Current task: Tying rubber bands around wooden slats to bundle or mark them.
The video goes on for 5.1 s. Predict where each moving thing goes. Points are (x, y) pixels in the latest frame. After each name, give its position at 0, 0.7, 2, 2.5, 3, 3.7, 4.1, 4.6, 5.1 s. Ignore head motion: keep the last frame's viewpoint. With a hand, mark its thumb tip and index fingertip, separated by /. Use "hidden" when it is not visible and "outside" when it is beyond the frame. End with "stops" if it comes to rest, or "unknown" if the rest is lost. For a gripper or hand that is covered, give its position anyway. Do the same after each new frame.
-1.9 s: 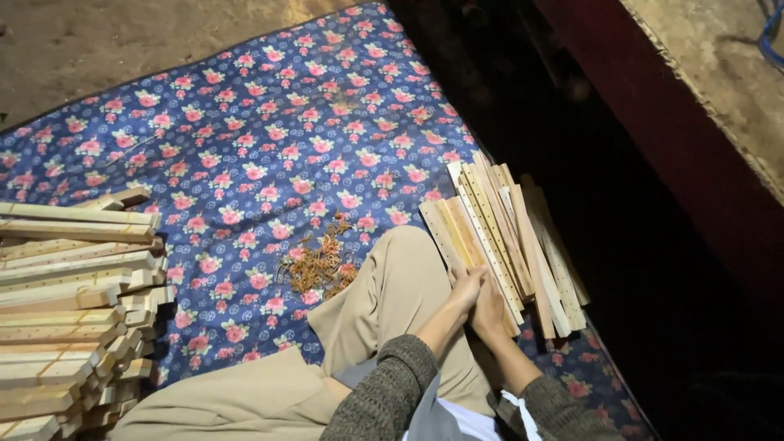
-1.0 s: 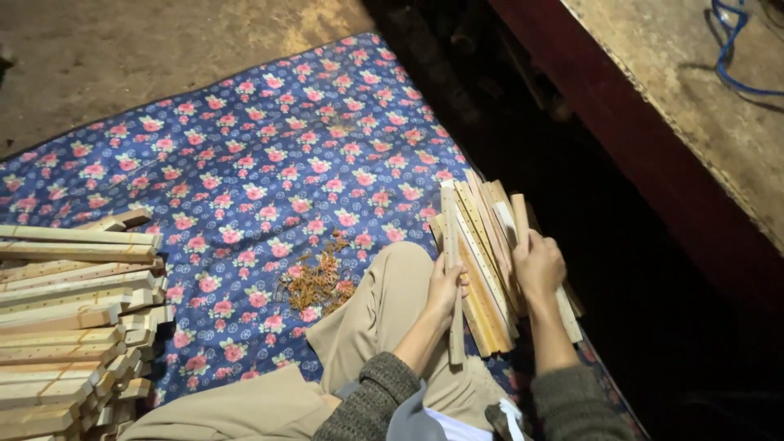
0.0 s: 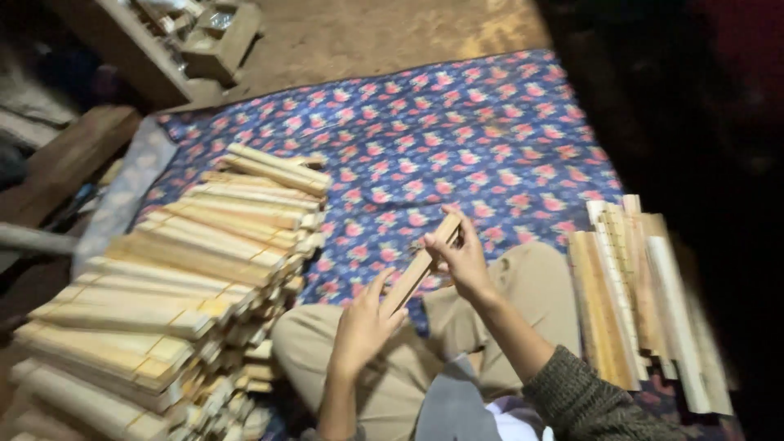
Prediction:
bundle of pale wooden slats: (410, 279) (365, 352) stops
left hand: (401, 315)/(387, 271) (382, 352)/(374, 328) (396, 350)/(375, 329) (418, 311)/(405, 295) (420, 324)/(404, 306) stops
right hand: (429, 240)/(444, 208) (428, 274)/(409, 267) (428, 273)/(419, 270) (433, 285)/(424, 271) (426, 293)/(416, 274) (430, 292)/(417, 274) (431, 292)/(418, 274) (435, 294)/(424, 276) (438, 293)/(429, 278)

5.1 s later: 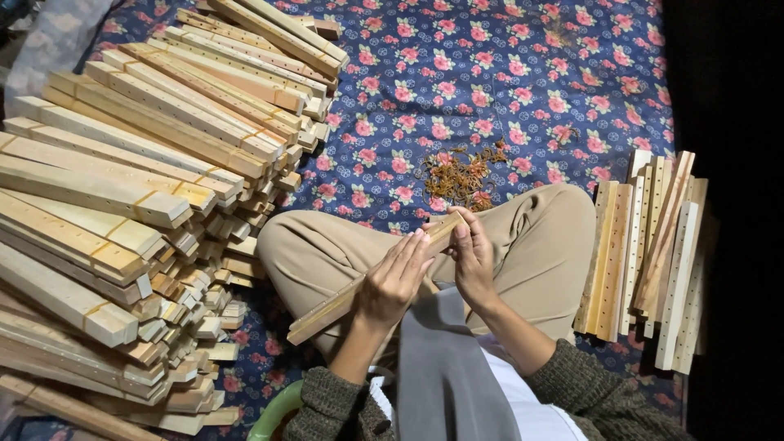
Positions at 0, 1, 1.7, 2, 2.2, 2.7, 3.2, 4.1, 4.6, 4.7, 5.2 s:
bundle of pale wooden slats: (375, 278) (370, 277) (368, 274) (368, 270) (377, 272) (412, 250) (398, 267) (414, 134) (433, 142) (431, 142) (426, 141)
yellow rubber band: hidden hidden (483, 181) (475, 208) (461, 232) (464, 248) (492, 227) (451, 239) (452, 250) (455, 256) (456, 259)
left hand: (431, 253)/(426, 238) (435, 229)/(422, 242) (434, 232)/(423, 243) (442, 238)/(428, 238) (453, 247)/(439, 243) (436, 226)/(439, 217) (479, 259)/(461, 229) (449, 191)/(430, 160) (458, 201)/(448, 176) (455, 198)/(447, 171) (454, 199)/(446, 169)
right hand: (459, 224)/(450, 205) (480, 179)/(449, 192) (485, 175)/(482, 170) (472, 222)/(481, 185) (454, 262)/(455, 210) (547, 339)/(521, 360) (502, 258)/(509, 188) (447, 253)/(445, 226) (455, 245)/(440, 236) (448, 270)/(437, 247) (454, 274)/(437, 253)

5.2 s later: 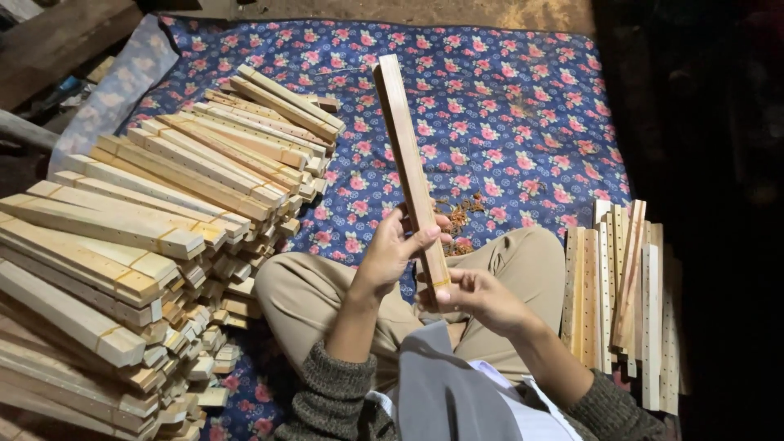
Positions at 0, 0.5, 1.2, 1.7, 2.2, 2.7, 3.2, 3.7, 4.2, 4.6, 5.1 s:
bundle of pale wooden slats: (414, 181) (418, 176) (438, 256) (405, 275) (369, 301) (366, 296) (362, 303) (364, 288) (359, 280) (382, 277) (344, 264)
yellow rubber band: (441, 284) (437, 289) hidden hidden (310, 336) (307, 331) (300, 343) (289, 324) (291, 340) (269, 304) (244, 260)
yellow rubber band: hidden hidden hidden hidden hidden hidden hidden (459, 224) (412, 231) (419, 226) (436, 267)
left hand: (438, 229)/(431, 206) (443, 236)/(434, 202) (421, 303)/(415, 275) (417, 274)/(397, 270) (420, 271)/(408, 276) (412, 265)/(403, 271) (411, 269)/(400, 278) (419, 263)/(403, 264) (400, 247)/(389, 243) (411, 244)/(413, 250) (438, 285)/(409, 261)
right hand: (439, 297)/(425, 281) (436, 291)/(422, 289) (489, 211)/(505, 167) (445, 240)/(448, 217) (504, 196)/(501, 191) (493, 189)/(500, 177) (451, 197)/(449, 199) (476, 221)/(460, 212) (438, 274)/(440, 256) (504, 252)/(507, 225) (445, 285)/(442, 250)

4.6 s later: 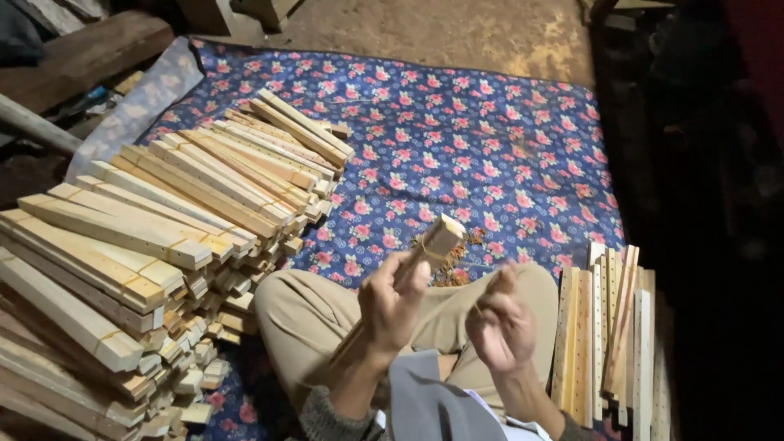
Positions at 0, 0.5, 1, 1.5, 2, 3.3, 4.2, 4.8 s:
bundle of pale wooden slats: (392, 298) (355, 283) (399, 224) (425, 209) (425, 241) (56, 298) hidden hidden
bundle of orange-tinted wooden slats: (620, 318) (620, 318) (620, 318) (620, 318) (620, 318) (620, 318) (620, 318) (575, 317)
yellow rubber band: (279, 314) (260, 269) (352, 158) (415, 131) (402, 164) hidden hidden hidden
yellow rubber band: (431, 252) (443, 295) (441, 279) (440, 288) hidden hidden hidden hidden
left hand: (424, 269)/(423, 275) (444, 311)/(417, 286) (440, 275)/(428, 265) (445, 278)/(434, 263) (442, 302)/(438, 285) (127, 269)/(75, 283) (579, 318)/(570, 315) (572, 318)/(567, 311)
right hand: (510, 285)/(516, 260) (450, 313)/(449, 279) (451, 293)/(454, 277) (437, 298)/(429, 291) (446, 313)/(433, 324) (137, 284)/(114, 260) (572, 327)/(570, 324) (580, 330)/(583, 320)

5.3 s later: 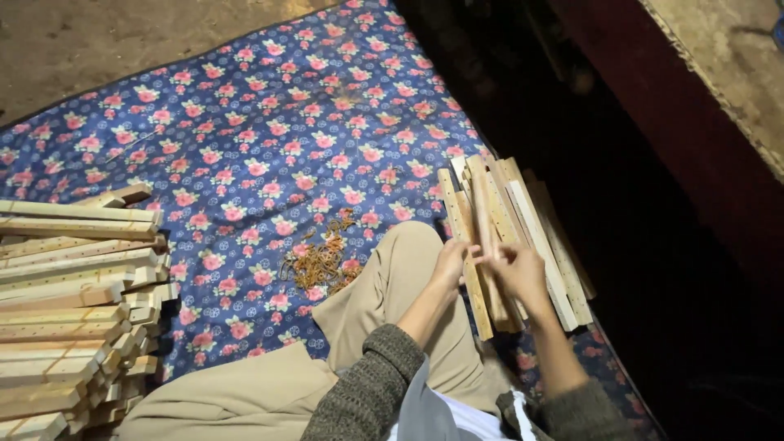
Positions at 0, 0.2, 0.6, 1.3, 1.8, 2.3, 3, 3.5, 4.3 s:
bundle of orange-tinted wooden slats: (472, 249) (458, 253) (314, 322) (271, 407) (267, 410) (271, 419) (267, 406) (273, 402) (290, 393)
yellow rubber band: hidden hidden hidden hidden hidden hidden (326, 263) (322, 320) (312, 327)
left hand: (464, 243)/(462, 238) (463, 235)/(462, 235) (331, 333)/(322, 301) (308, 362)/(292, 342) (309, 354)/(292, 346) (307, 348)/(308, 358) (301, 339)/(300, 347) (320, 346)/(304, 342) (308, 348)/(293, 342)
right hand: (482, 262)/(495, 252) (461, 282)/(469, 270) (361, 245)/(383, 193) (302, 321)/(307, 288) (298, 325)/(304, 293) (318, 264)/(318, 264) (327, 263)/(319, 253) (327, 343)/(306, 299) (354, 298)/(343, 289)

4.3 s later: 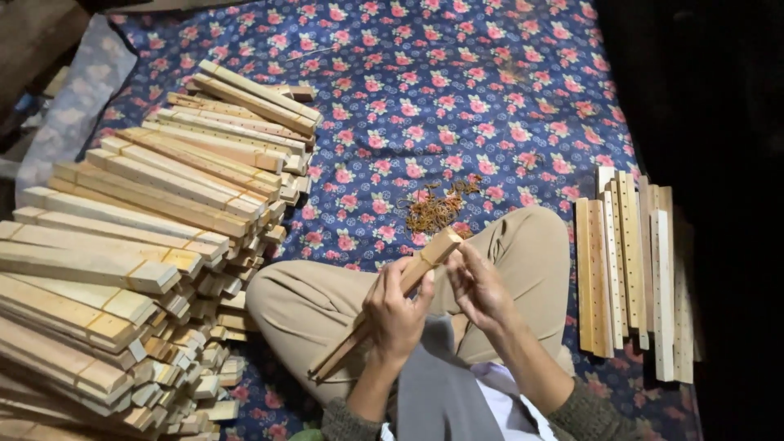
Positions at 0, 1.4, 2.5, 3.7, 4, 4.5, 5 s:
bundle of orange-tinted wooden slats: (386, 305) (390, 181) (410, 197) (409, 304) (399, 309) (357, 327) (361, 320)
yellow rubber band: (426, 260) (463, 263) (436, 292) (331, 366) (320, 368) (296, 362) (303, 361)
left hand: (428, 273)/(415, 262) (454, 234)/(438, 216) (431, 214)/(405, 183) (434, 293)/(433, 246) (425, 291)/(427, 251) (422, 294)/(405, 300) (417, 279)/(403, 288)
right hand: (466, 256)/(457, 243) (447, 270)/(459, 247) (435, 310)/(428, 282) (490, 265)/(503, 226) (482, 262)/(493, 227) (436, 270)/(436, 259) (431, 201)/(434, 199)

